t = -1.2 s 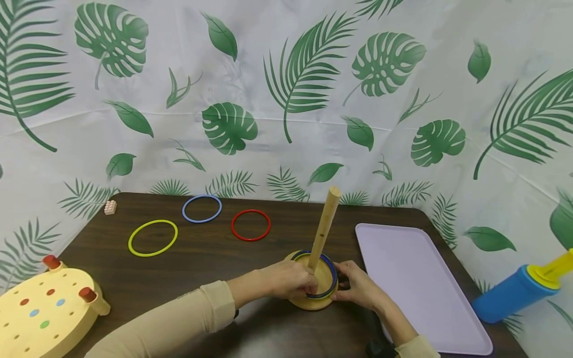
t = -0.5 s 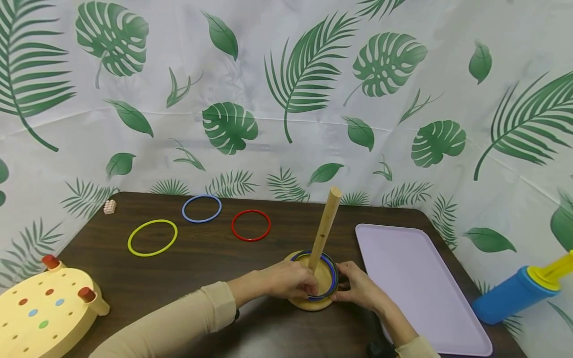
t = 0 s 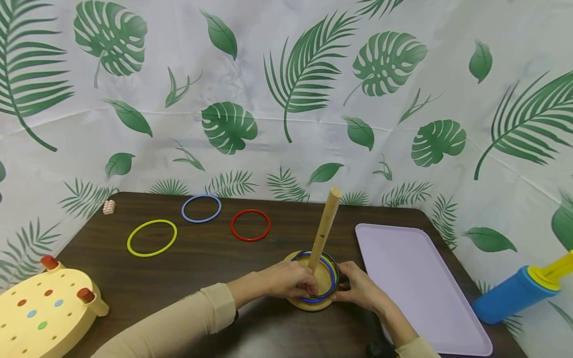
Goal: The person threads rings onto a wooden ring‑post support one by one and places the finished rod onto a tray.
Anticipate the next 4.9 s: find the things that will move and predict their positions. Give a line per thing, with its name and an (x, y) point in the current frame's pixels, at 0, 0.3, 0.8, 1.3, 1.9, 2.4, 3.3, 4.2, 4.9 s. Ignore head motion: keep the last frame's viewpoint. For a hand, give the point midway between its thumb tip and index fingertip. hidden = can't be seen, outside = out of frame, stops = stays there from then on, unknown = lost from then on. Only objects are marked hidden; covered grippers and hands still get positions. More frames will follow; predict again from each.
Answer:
yellow ring: (151, 238) (151, 238) (151, 238) (151, 238) (151, 238) (151, 238) (155, 238) (191, 228) (248, 208)
left hand: (313, 297) (314, 296) (313, 289) (265, 238) (198, 220) (169, 226) (178, 238) (208, 234) (258, 225)

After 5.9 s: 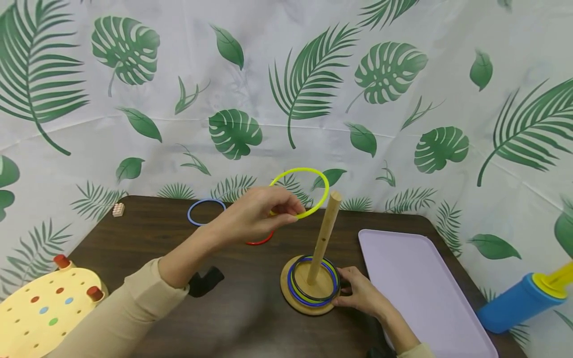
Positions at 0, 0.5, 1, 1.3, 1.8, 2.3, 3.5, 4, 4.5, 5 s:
yellow ring: (298, 193) (324, 203) (330, 226) (327, 246) (320, 268) (318, 276) stops
left hand: (302, 219) (323, 231) (328, 253) (326, 272) (318, 291) (316, 296) (319, 301) stops

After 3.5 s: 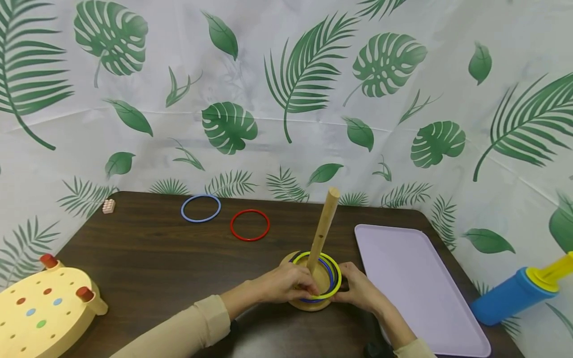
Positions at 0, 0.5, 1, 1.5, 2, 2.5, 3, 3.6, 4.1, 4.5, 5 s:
left hand: (316, 298) (315, 298) (316, 298) (316, 298) (314, 296) (286, 269) (258, 235) (236, 223) stops

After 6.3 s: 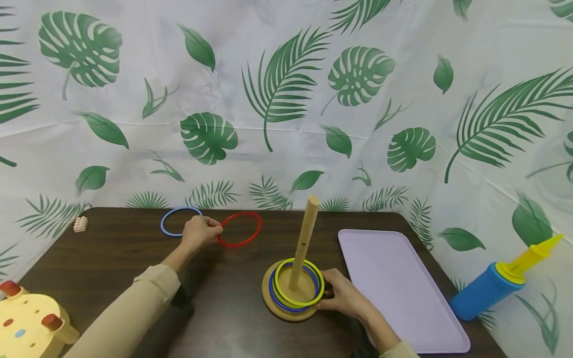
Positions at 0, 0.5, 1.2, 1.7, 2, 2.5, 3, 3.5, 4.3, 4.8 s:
red ring: (239, 229) (253, 216) (276, 200) (294, 205) (303, 215) (300, 252) (302, 272) (300, 278) stops
left hand: (222, 230) (236, 217) (259, 199) (276, 200) (284, 208) (282, 243) (284, 258) (284, 262) (282, 264) (278, 258)

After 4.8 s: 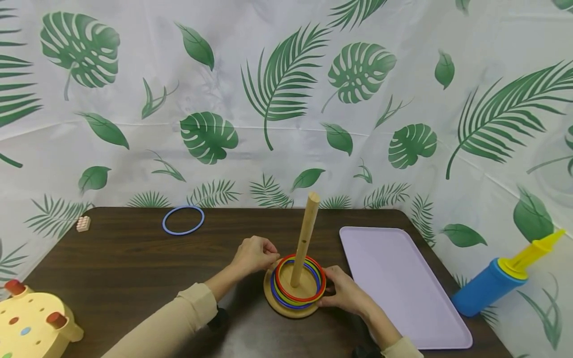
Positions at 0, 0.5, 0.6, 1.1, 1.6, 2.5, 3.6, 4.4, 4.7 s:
light blue ring: (184, 220) (184, 220) (184, 220) (184, 220) (184, 220) (183, 218) (189, 226) (200, 223) (212, 215)
left hand: (279, 256) (252, 240) (244, 236) (204, 222) (181, 220) (169, 225) (171, 228) (184, 224) (196, 215)

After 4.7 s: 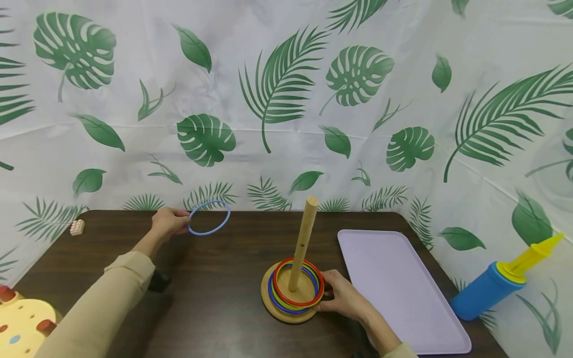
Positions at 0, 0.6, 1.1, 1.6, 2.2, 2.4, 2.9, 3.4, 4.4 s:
light blue ring: (209, 218) (240, 200) (265, 196) (289, 202) (308, 241) (309, 251) (309, 267) (302, 275) (300, 279)
left hand: (193, 218) (224, 200) (250, 192) (272, 193) (290, 229) (292, 238) (292, 251) (287, 258) (286, 260)

